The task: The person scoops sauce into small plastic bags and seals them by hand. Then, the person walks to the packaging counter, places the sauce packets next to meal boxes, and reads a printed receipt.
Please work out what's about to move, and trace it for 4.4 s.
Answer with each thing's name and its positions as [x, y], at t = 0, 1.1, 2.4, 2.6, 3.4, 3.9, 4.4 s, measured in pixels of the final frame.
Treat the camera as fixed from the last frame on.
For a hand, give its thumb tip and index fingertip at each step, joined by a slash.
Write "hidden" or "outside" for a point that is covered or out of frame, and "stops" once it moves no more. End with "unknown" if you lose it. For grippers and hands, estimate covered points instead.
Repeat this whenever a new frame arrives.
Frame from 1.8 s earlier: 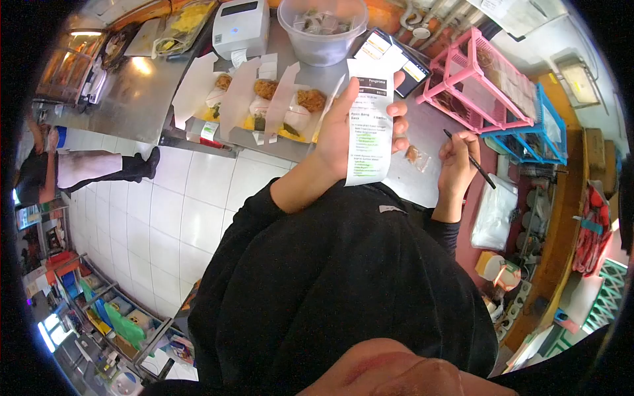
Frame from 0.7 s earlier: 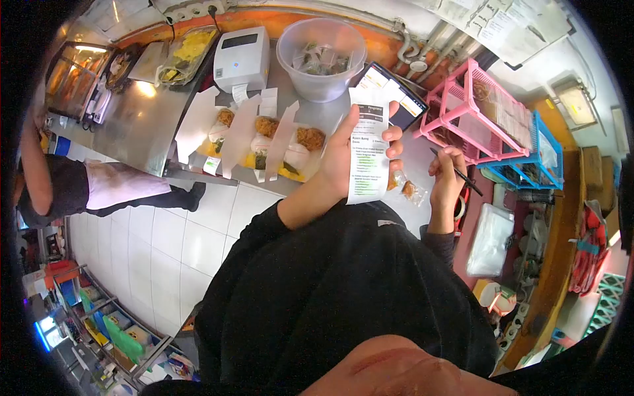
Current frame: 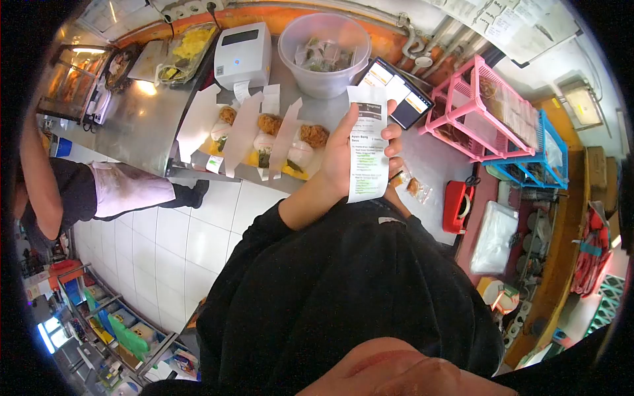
printed paper receipt: [368, 145] [375, 145] [390, 151] [386, 150] [367, 146] [367, 148] [373, 145]
left hand: [352, 101]/[394, 101] [364, 105]/[397, 107] [385, 111]/[413, 117] [380, 111]/[410, 117] [357, 106]/[390, 108] [357, 107]/[391, 112] [366, 106]/[396, 111]

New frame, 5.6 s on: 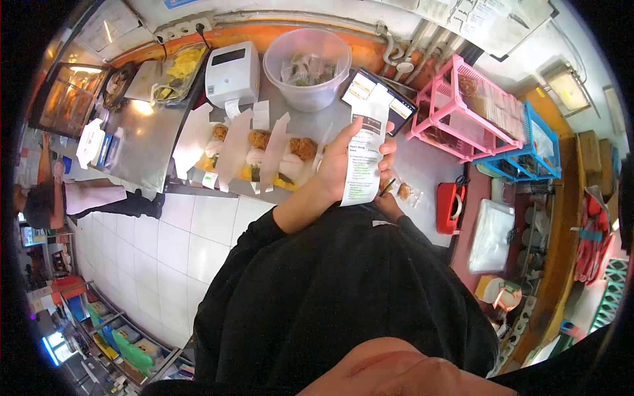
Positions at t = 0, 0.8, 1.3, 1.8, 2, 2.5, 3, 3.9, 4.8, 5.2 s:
printed paper receipt: [365, 153] [334, 177] [347, 179] [388, 193] [393, 202] [377, 222] [389, 227] [309, 228] [366, 187] [353, 193]
black pen: [386, 188] [393, 204] [402, 183] [455, 159] [464, 147] [530, 145] [538, 138] [402, 148] [439, 180] [476, 186]
orange-red sauce packet: hidden hidden hidden hidden hidden [547, 159] [506, 160] [379, 170] hidden hidden
left hand: [356, 115]/[392, 126] [321, 136]/[363, 140] [318, 140]/[375, 136] [359, 157]/[413, 147] [359, 171]/[413, 155] [356, 199]/[384, 175] [371, 205]/[397, 181] [275, 218]/[297, 181] [330, 158]/[381, 136] unknown
right hand: [369, 191]/[371, 198] [387, 193]/[376, 201] [396, 173]/[387, 181] [448, 161]/[447, 158] [456, 143]/[457, 139] [529, 135]/[531, 133] [530, 139]/[538, 143] [391, 161]/[388, 148] [446, 155]/[433, 164] [469, 177]/[468, 183]

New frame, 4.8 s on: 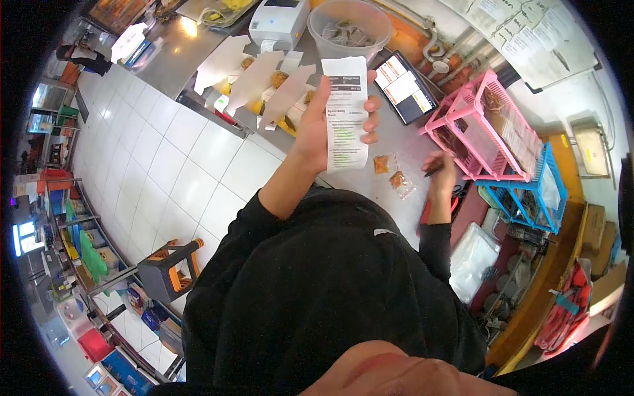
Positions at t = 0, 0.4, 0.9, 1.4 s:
printed paper receipt: [347, 114] [334, 120] [321, 126] [343, 139]
black pen: [434, 170] [471, 200] [460, 201] hidden
right hand: [448, 149]/[433, 153] [466, 187]/[463, 194] [457, 197]/[457, 201] [364, 157]/[374, 146]

